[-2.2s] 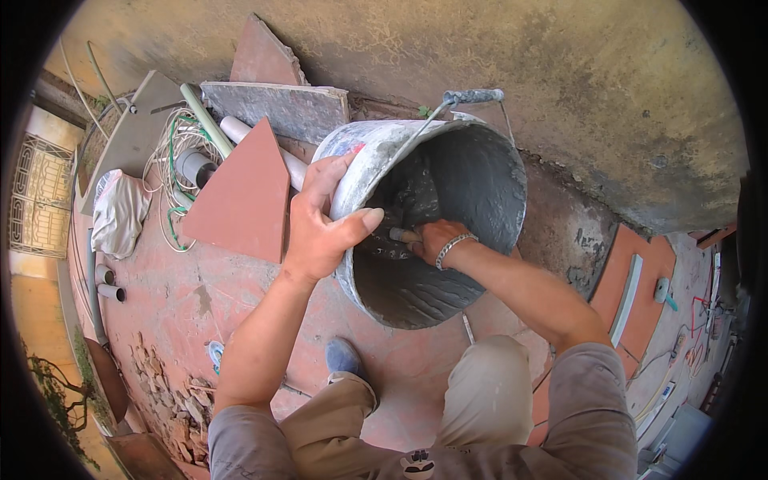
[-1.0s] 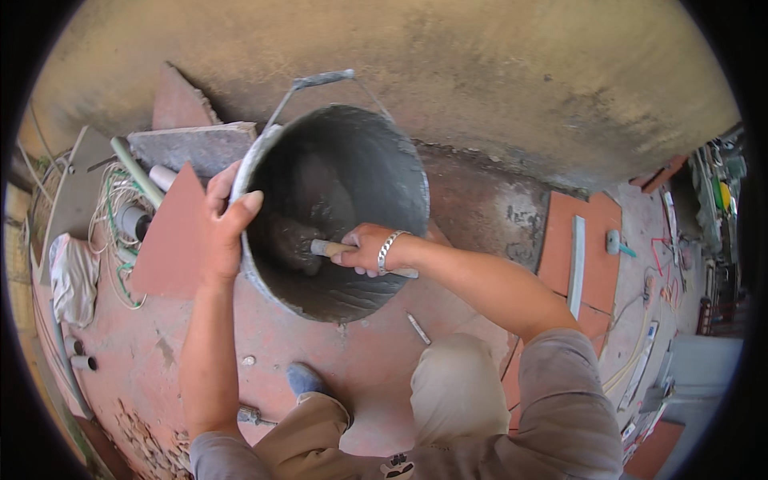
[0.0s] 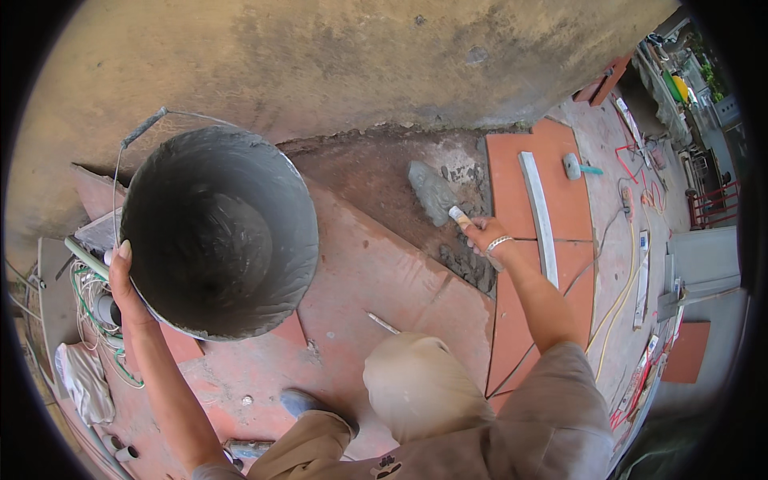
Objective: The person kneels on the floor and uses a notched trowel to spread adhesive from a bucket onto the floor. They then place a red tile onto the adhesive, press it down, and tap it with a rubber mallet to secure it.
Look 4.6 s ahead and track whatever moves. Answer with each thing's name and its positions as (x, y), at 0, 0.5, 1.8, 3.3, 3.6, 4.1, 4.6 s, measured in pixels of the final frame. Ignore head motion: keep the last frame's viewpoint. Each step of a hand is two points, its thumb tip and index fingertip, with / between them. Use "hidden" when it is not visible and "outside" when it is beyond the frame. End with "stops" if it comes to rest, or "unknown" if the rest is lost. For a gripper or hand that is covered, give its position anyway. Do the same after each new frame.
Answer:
mortar-stained bucket with wire handle: (218, 233) (217, 233) (224, 242) (232, 282) (230, 273) (233, 243) (225, 232)
notched trowel with wooden handle: (450, 209) (447, 241) (445, 229) (266, 286) (260, 281) (254, 266) (446, 203)
left hand: (121, 245)/(136, 231) (118, 248)/(138, 229) (139, 261)/(144, 226) (208, 292)/(179, 247) (192, 277)/(171, 235) (158, 243)/(157, 215) (129, 238)/(143, 212)
right hand: (462, 227)/(465, 230) (457, 265)/(468, 255) (453, 253)/(461, 242) (285, 291)/(286, 278) (279, 289)/(282, 276) (280, 277)/(285, 264) (464, 227)/(462, 226)

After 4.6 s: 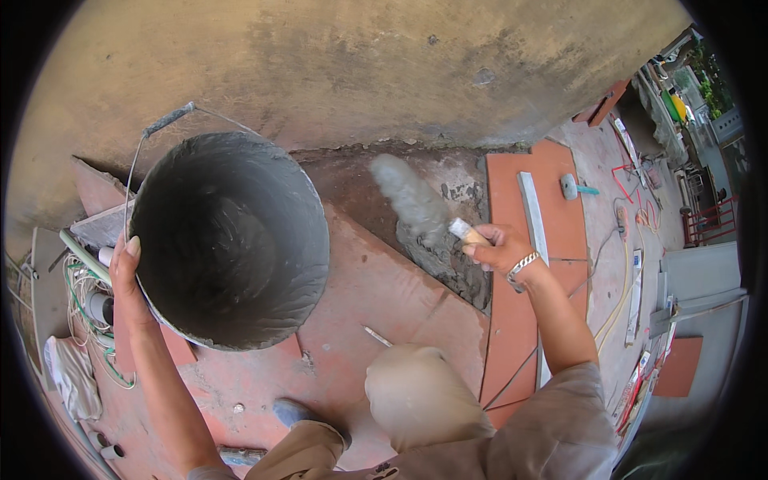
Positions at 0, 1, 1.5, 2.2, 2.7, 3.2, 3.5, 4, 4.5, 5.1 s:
mortar-stained bucket with wire handle: (228, 241) (232, 241) (229, 242) (217, 242) (219, 243) (221, 244) (226, 243) (229, 257) (240, 280) (223, 287)
notched trowel with wooden handle: (448, 222) (420, 232) (367, 218) (468, 205) (469, 230) (481, 225) (432, 203) (438, 213) (280, 223) (280, 275)
left hand: (129, 240)/(144, 215) (130, 242)/(144, 222) (128, 248)/(141, 225) (117, 257)/(135, 239) (116, 255)/(133, 238) (120, 257)/(135, 237) (123, 253)/(140, 231) (155, 264)/(154, 228) (225, 283)/(193, 232) (212, 298)/(186, 245)
right hand: (464, 246)/(462, 245) (425, 250)/(429, 247) (383, 234)/(384, 230) (466, 221)/(471, 218) (470, 249)/(473, 246) (469, 241)/(479, 237) (436, 219)/(440, 217) (438, 246)/(445, 230) (287, 234)/(287, 227) (293, 270)/(296, 269)

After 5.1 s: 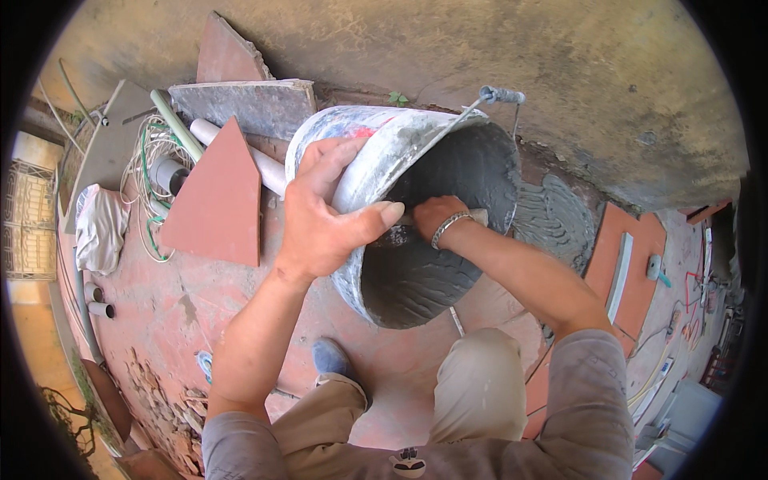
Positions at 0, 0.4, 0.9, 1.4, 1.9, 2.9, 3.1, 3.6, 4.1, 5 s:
mortar-stained bucket with wire handle: (406, 210) (405, 210) (414, 202) (423, 176) (361, 153) (351, 149) (355, 151) (357, 151) (357, 153) (369, 160)
notched trowel with wooden handle: (406, 221) (396, 227) (385, 219) (486, 218) (579, 281) (537, 328) (542, 317) (561, 277) (584, 254) (512, 208)
left hand: (394, 216)/(369, 146) (391, 213)/(367, 143) (390, 179)/(365, 121) (336, 111)/(343, 89) (245, 99)/(279, 94) (241, 94)/(270, 91) (245, 95)/(274, 91) (242, 94)/(274, 89) (235, 99)/(270, 90) (241, 108)/(280, 98)
right hand: (424, 223)/(424, 223) (404, 238)/(409, 229) (402, 236)/(405, 225) (508, 251)/(507, 237) (576, 305)/(575, 303) (532, 344)/(538, 340) (531, 336)/(539, 331) (557, 295)/(563, 288) (571, 264)/(578, 264) (508, 228)/(511, 225)

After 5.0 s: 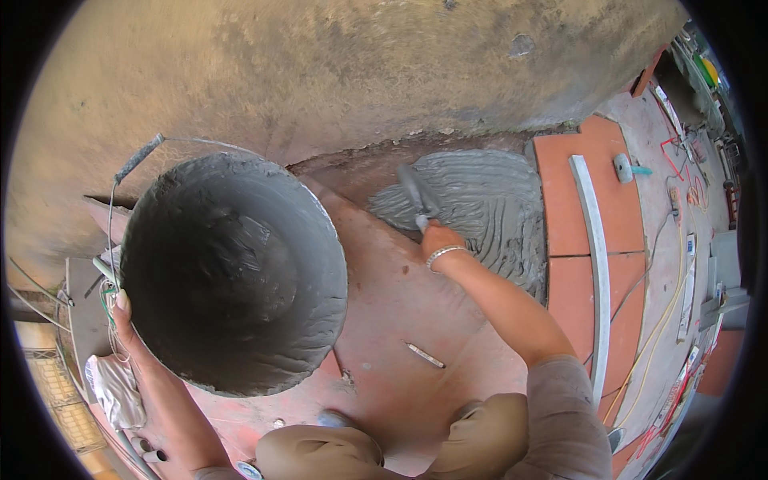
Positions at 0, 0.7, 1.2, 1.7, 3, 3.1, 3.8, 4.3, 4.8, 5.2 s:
mortar-stained bucket with wire handle: (233, 274) (229, 286) (252, 299) (258, 300) (246, 286) (242, 292) (223, 298) (226, 278) (235, 284) (237, 286)
notched trowel with wooden handle: (424, 215) (461, 210) (365, 241) (358, 266) (296, 228) (307, 237) (288, 262) (243, 266) (205, 283) (245, 239)
left hand: (116, 301)/(138, 270) (146, 306)/(154, 253) (248, 333)/(207, 262) (188, 324)/(179, 254) (178, 274)/(180, 218) (175, 282)/(177, 220) (177, 303)/(180, 232) (135, 249)/(157, 205) (141, 259)/(166, 209) (143, 264)/(169, 213)
right hand: (429, 238)/(434, 231) (453, 249)/(459, 220) (307, 250)/(307, 235) (315, 287)/(318, 276) (325, 257)/(320, 240) (333, 265)/(333, 252) (250, 264)/(256, 266) (275, 304)/(268, 289) (239, 339)/(237, 330) (271, 297)/(268, 283)

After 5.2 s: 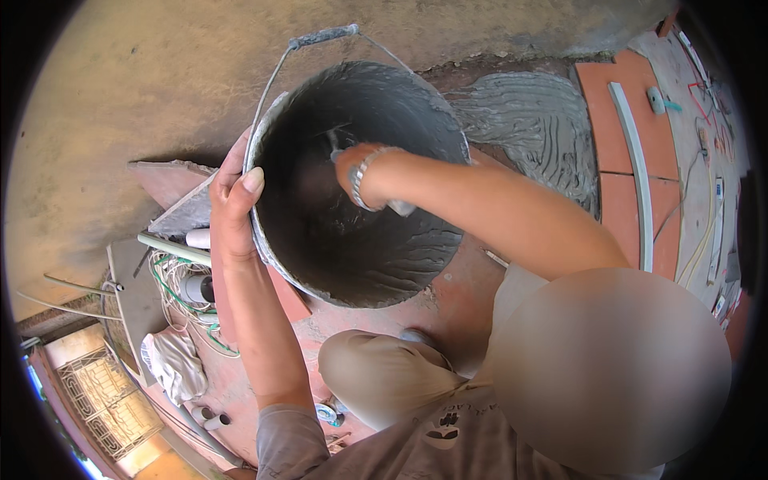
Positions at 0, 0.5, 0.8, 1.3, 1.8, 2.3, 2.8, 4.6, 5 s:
mortar-stained bucket with wire handle: (358, 184) (370, 193) (374, 196) (385, 202) (381, 197) (375, 200) (381, 205) (347, 181) (326, 183)
notched trowel with wooden handle: (337, 154) (325, 218) (362, 211) (366, 223) (377, 216) (389, 182) (387, 214) (537, 114) (480, 116)
left hand: (252, 173)/(265, 129) (275, 191)/(277, 133) (285, 188)/(286, 130) (308, 198)/(301, 130) (307, 190)/(297, 127) (354, 199)/(325, 132) (362, 206)/(324, 141) (219, 177)/(239, 134) (195, 186)/(221, 154)
right hand: (370, 205)/(362, 194) (350, 254)/(345, 244) (399, 233)/(390, 224) (404, 239)/(393, 230) (414, 237)/(397, 220) (412, 181)/(408, 174) (417, 216)/(416, 216) (559, 133)/(561, 144) (501, 129)/(499, 124)

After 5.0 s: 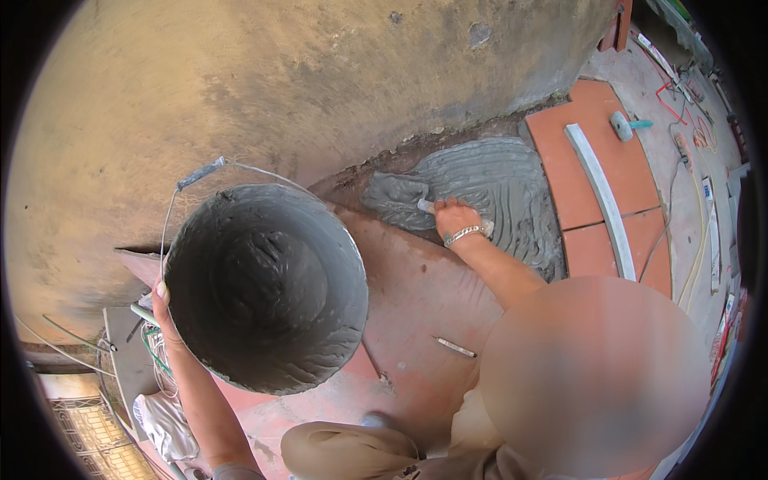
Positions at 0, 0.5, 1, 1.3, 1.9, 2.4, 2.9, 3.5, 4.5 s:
notched trowel with wooden handle: (421, 202) (428, 206) (384, 214) (388, 220) (396, 213) (376, 207) (443, 203) (495, 177) (512, 175)
right hand: (443, 212)/(443, 206) (443, 233)/(444, 229) (396, 225)/(399, 222) (402, 244)/(402, 237) (409, 238)/(407, 234) (387, 231)/(383, 230) (450, 220)/(452, 222) (502, 199)/(501, 191) (520, 201)/(521, 190)

